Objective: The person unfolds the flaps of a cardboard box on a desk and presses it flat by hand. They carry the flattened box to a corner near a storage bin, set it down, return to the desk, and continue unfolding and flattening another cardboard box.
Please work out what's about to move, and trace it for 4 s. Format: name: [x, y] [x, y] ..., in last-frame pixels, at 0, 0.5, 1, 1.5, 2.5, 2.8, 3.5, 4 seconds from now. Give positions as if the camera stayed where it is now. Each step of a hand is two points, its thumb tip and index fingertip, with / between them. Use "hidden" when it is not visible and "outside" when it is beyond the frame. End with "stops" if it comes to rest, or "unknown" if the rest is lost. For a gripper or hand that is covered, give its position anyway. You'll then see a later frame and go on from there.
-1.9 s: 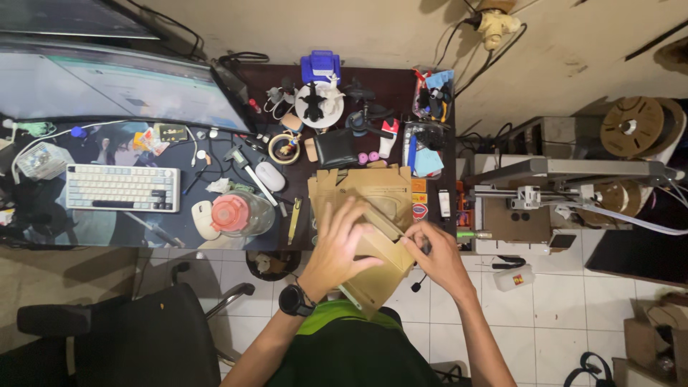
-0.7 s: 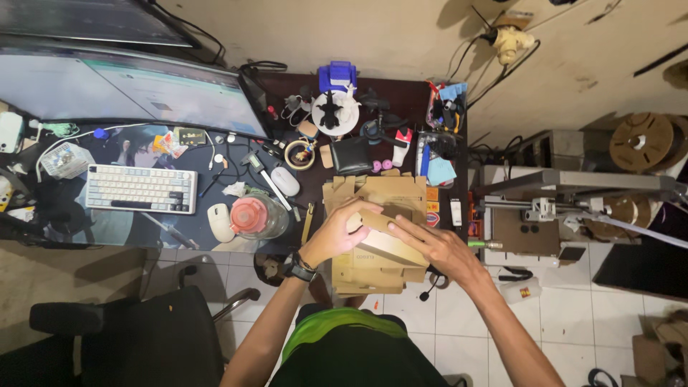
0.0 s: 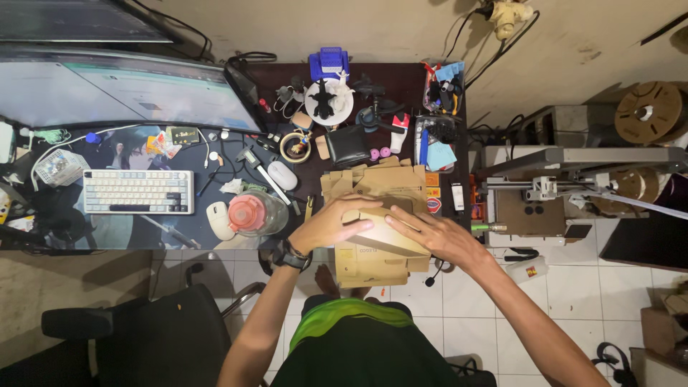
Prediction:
brown cardboard filament box: [387, 234] [392, 240] [398, 222] [393, 229] [401, 214] [398, 209] [390, 202] [400, 213]
left hand: [370, 224]/[378, 204] [374, 217]/[380, 205] [379, 215]/[383, 205] [378, 247]/[386, 210] [376, 234]/[380, 200] [373, 230]/[375, 198] [373, 234]/[373, 202] [388, 217]/[391, 180]
right hand: [426, 235]/[389, 217] [416, 233]/[409, 210] [421, 219]/[417, 212] [406, 251]/[417, 218] [414, 233]/[441, 194] [415, 224]/[436, 184] [416, 197]/[426, 173] [415, 208]/[426, 179]

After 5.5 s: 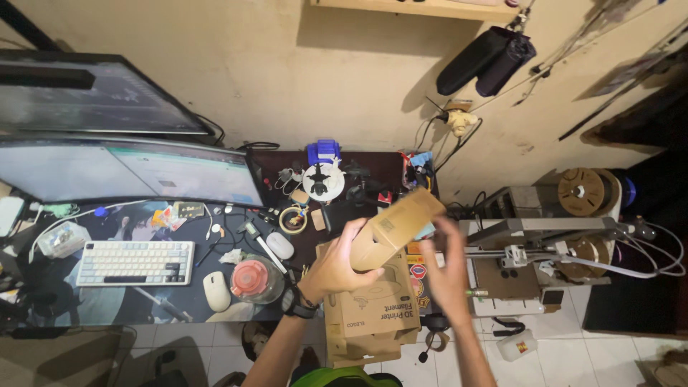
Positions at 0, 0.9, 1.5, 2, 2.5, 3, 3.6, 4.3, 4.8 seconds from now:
brown cardboard filament box: [396, 228] [400, 246] [414, 235] [390, 251] [391, 250] [375, 234] [372, 228] [376, 232] [375, 251]
left hand: [380, 273]/[369, 219] [388, 264]/[391, 220] [406, 271]/[394, 221] [326, 243]/[342, 182] [382, 276]/[365, 214] [378, 269]/[345, 218] [391, 266]/[356, 225] [383, 267]/[362, 225] [384, 285]/[371, 230]
right hand: [426, 239]/[437, 218] [441, 285]/[432, 263] [449, 289]/[439, 263] [458, 270]/[434, 259] [433, 254]/[442, 238] [432, 243]/[437, 233] [422, 226]/[421, 226] [411, 239]/[419, 216] [397, 258]/[393, 231]

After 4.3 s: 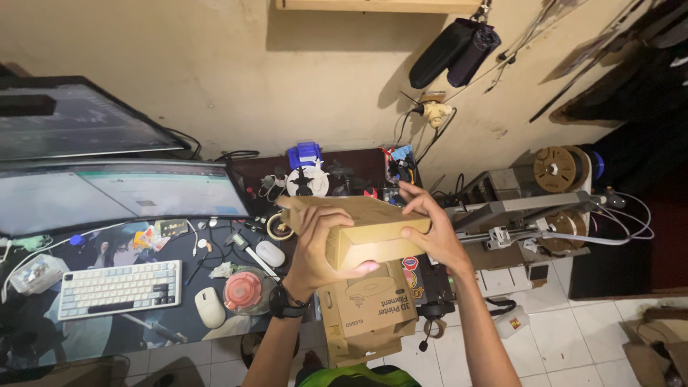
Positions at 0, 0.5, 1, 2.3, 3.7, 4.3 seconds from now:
brown cardboard filament box: [363, 228] [364, 247] [368, 227] [376, 229] [381, 224] [375, 278]
left hand: [374, 262]/[349, 223] [376, 279]/[358, 226] [352, 253]/[329, 202] [368, 255]/[344, 215] [381, 281]/[364, 246] [343, 255]/[348, 235]
right hand: [398, 231]/[403, 209] [387, 251]/[380, 226] [401, 249]/[415, 193] [393, 263]/[413, 213] [370, 274]/[386, 253] [416, 267]/[417, 244]

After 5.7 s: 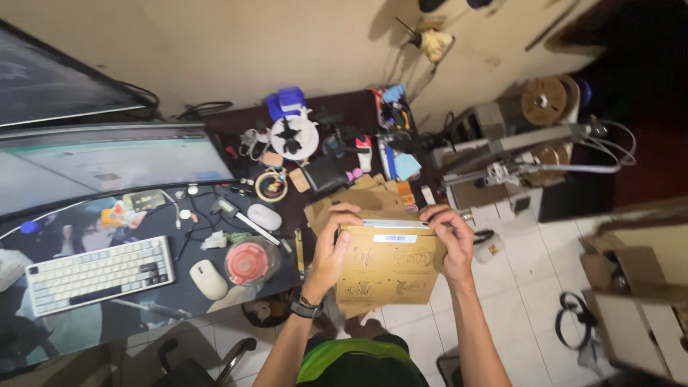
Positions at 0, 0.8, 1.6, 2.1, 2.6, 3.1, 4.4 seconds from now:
brown cardboard filament box: [387, 261] [678, 343] outside outside [657, 278] [651, 272] [665, 303]
left hand: [350, 230]/[357, 223] [605, 288]/[596, 285] [639, 252]/[631, 236] [646, 261]/[641, 246] [618, 273]/[600, 267] [617, 290]/[578, 267] [633, 297]/[626, 296]
right hand: [437, 226]/[431, 229] [640, 314]/[639, 317] outside outside [651, 326]/[644, 326] [628, 306]/[617, 313] [656, 320]/[683, 329]

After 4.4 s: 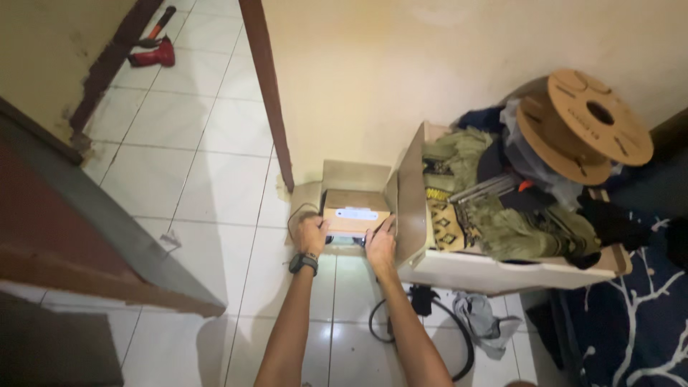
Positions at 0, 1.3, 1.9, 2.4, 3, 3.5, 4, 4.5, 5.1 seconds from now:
brown cardboard filament box: [355, 213] outside hidden hidden hidden hidden hidden hidden hidden
left hand: [330, 220]/[325, 223] outside unknown
right hand: [368, 228]/[397, 213] outside unknown

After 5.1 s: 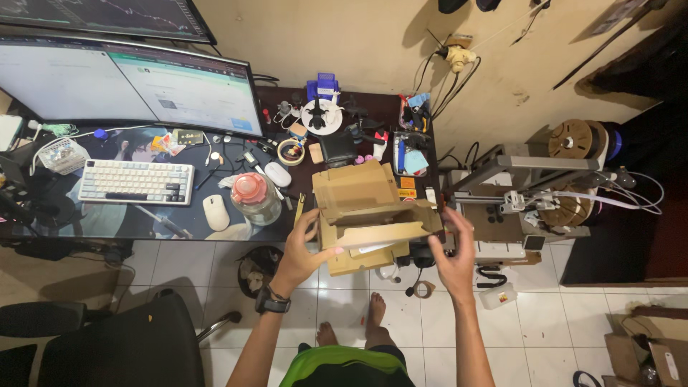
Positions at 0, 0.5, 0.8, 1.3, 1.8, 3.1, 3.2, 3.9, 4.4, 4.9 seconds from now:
brown cardboard filament box: [378, 231] [378, 213] [382, 215] [383, 216] [384, 213] [385, 208] [383, 213] [373, 207] [380, 198] [379, 208]
left hand: [341, 249]/[324, 209] [358, 240]/[328, 210] [358, 236]/[334, 207] [345, 236]/[337, 201] [344, 241]/[341, 205] [348, 226]/[358, 237] [351, 233]/[342, 247] [329, 192]/[323, 181] [336, 197]/[332, 186] [342, 207]/[351, 200]
right hand: [432, 238]/[447, 214] [391, 242]/[395, 215] [376, 232]/[378, 209] [376, 228]/[379, 220] [373, 231]/[377, 224] [415, 239]/[423, 225] [421, 234]/[423, 223] [426, 184]/[440, 166] [425, 197]/[439, 175] [415, 211]/[414, 202]

